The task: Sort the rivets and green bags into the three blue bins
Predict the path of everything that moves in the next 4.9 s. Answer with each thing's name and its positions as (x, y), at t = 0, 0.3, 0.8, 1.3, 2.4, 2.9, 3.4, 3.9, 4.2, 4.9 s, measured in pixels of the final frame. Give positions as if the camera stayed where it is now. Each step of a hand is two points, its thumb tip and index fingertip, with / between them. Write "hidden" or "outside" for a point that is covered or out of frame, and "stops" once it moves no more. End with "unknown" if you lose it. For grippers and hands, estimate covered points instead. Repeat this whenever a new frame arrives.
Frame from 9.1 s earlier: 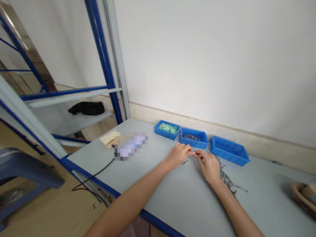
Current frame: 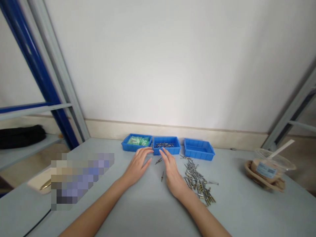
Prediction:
brass-tinted metal rivet: (162, 176) (162, 176) (162, 176) (162, 176) hidden hidden hidden hidden (161, 176) (163, 168)
left hand: (153, 157)/(155, 151) (153, 159)/(156, 153) (153, 161)/(157, 157) (153, 162)/(157, 160) (152, 164)/(156, 165) (165, 182)/(169, 171) (162, 179)/(169, 172) (165, 181)/(170, 175) (162, 174)/(164, 168) (159, 166)/(159, 169)
right hand: (171, 175)/(160, 151) (172, 176)/(158, 153) (171, 174)/(156, 170) (173, 170)/(166, 179) (166, 177)/(162, 182) (163, 176)/(160, 182) (161, 177)/(160, 187) (161, 180)/(158, 193) (167, 172)/(163, 183) (171, 174)/(169, 181)

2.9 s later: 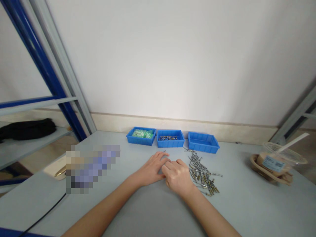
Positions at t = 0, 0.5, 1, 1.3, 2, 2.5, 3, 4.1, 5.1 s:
brass-tinted metal rivet: hidden hidden hidden (164, 167) (166, 160) (166, 159) (168, 159) (164, 158) hidden
left hand: (168, 173)/(172, 163) (165, 171)/(172, 163) (169, 172)/(173, 167) (166, 165)/(167, 160) (162, 158)/(162, 160) (162, 158)/(162, 160) (162, 158)/(163, 160) (163, 156)/(162, 161) (158, 159)/(161, 150)
right hand: (167, 167)/(164, 173) (165, 168)/(163, 177) (165, 171)/(162, 183) (171, 164)/(166, 174) (174, 166)/(172, 172) (174, 159)/(182, 165) (174, 154)/(179, 162) (166, 157)/(162, 155) (166, 158)/(165, 158)

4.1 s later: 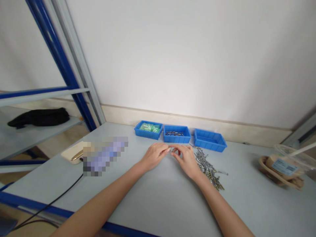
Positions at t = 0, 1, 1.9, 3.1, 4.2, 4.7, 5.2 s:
silver metal rivet: (169, 147) (169, 147) (168, 143) (168, 148) hidden (163, 145) (164, 153)
left hand: (170, 150)/(168, 155) (165, 152)/(168, 144) (165, 153)/(164, 154) (166, 148)/(164, 153) (159, 140)/(158, 147) (159, 144)/(159, 146) (165, 153)/(163, 154)
right hand: (173, 151)/(169, 149) (172, 152)/(171, 152) (170, 147)/(169, 144) (169, 152)/(166, 148) (171, 133)/(171, 141) (169, 149)/(167, 147) (166, 151)/(165, 155)

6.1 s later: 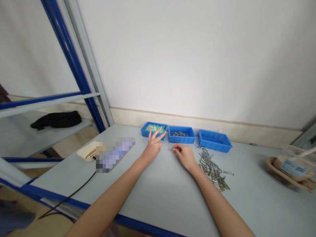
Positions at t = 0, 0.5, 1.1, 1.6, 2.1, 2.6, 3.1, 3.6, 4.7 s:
left hand: (160, 145)/(159, 153) (154, 142)/(155, 151) (154, 149)/(156, 153) (156, 150)/(157, 154) (157, 150)/(158, 155) (160, 149)/(163, 153) stops
right hand: (174, 149)/(172, 150) (174, 151)/(171, 151) (174, 150)/(171, 152) (176, 147)/(175, 142) (175, 150)/(172, 148) (171, 151)/(170, 150) (168, 153)/(167, 153) (168, 153)/(167, 151) (197, 165)/(195, 164)

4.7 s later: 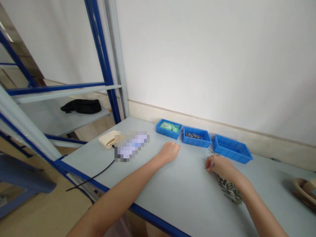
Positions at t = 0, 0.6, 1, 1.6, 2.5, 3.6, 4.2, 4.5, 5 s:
short silver metal rivet: (207, 169) (192, 163) (191, 162) (192, 162) (186, 166) stops
left hand: (174, 149)/(176, 153) (178, 147)/(179, 155) (179, 147)/(180, 155) (179, 148)/(178, 157) (181, 148)/(180, 158) (179, 150)/(180, 159) (180, 151)/(181, 159) (181, 155)/(181, 160) (190, 158)/(190, 155)
right hand: (211, 170)/(208, 169) (193, 162)/(193, 163) (193, 162)/(193, 163) (194, 162)/(193, 163) (190, 164)/(187, 162) (199, 161)/(197, 162) (198, 162)/(193, 162) (196, 161)/(193, 163) (195, 157)/(192, 159)

